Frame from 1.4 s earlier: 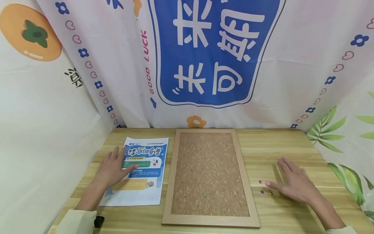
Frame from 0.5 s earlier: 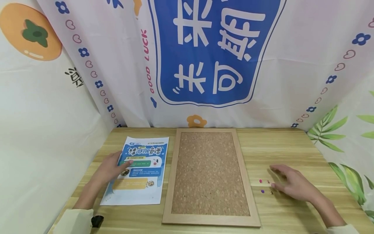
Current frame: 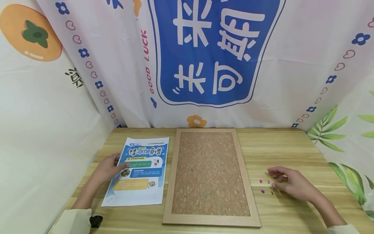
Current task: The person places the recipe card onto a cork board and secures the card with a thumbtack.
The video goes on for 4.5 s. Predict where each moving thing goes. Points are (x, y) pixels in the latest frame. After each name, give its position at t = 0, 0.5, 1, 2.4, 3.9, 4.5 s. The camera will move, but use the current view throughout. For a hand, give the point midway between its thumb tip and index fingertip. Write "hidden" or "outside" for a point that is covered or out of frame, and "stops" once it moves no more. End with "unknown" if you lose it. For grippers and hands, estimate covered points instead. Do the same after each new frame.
blue and white recipe card: (139, 170) (139, 170) (139, 169) (139, 167) (153, 158) (165, 158)
left hand: (120, 158) (116, 158) (116, 159) (117, 158) (129, 150) (141, 149)

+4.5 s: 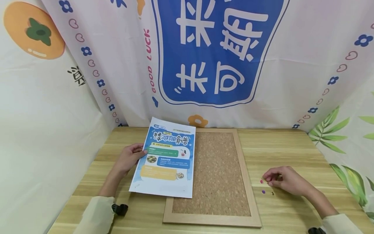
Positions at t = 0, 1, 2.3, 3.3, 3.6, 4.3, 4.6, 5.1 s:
blue and white recipe card: (166, 157) (179, 162) (190, 162) (200, 165) (204, 165) (209, 166) stops
pink thumbtack: (264, 179) (265, 177) (262, 175) (253, 171) (250, 170) (243, 167) (240, 167) (236, 164)
left hand: (142, 148) (154, 151) (163, 152) (173, 154) (176, 155) (182, 157) (184, 158) (182, 155)
right hand: (259, 181) (260, 180) (257, 176) (247, 172) (244, 171) (237, 168) (234, 167) (231, 165)

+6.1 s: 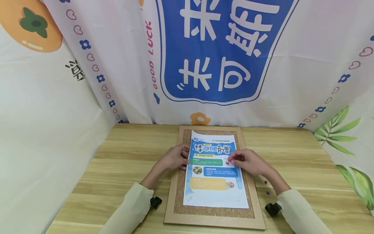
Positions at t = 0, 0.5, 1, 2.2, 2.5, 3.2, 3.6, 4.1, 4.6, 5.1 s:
pink thumbtack: (230, 161) (226, 158) (222, 154) (212, 146) (210, 144) (208, 142) (207, 141) (202, 140) stops
right hand: (225, 162) (219, 159) (215, 154) (205, 146) (203, 143) (202, 141) (200, 140) (195, 139) stops

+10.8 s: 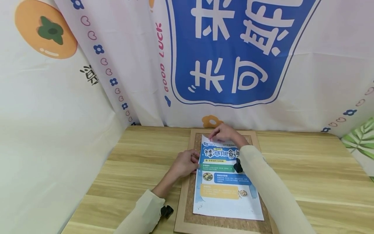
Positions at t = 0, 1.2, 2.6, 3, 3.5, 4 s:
right hand: (205, 139) (205, 139) (217, 144) (222, 149) (227, 154) (232, 158)

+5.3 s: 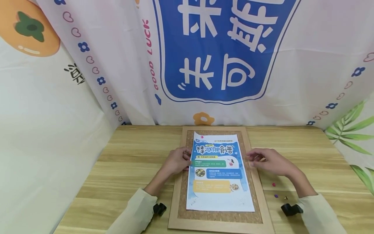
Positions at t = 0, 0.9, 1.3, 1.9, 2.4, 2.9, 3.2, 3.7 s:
right hand: (243, 160) (256, 170) (259, 172) (264, 179) (265, 181) (266, 183) stops

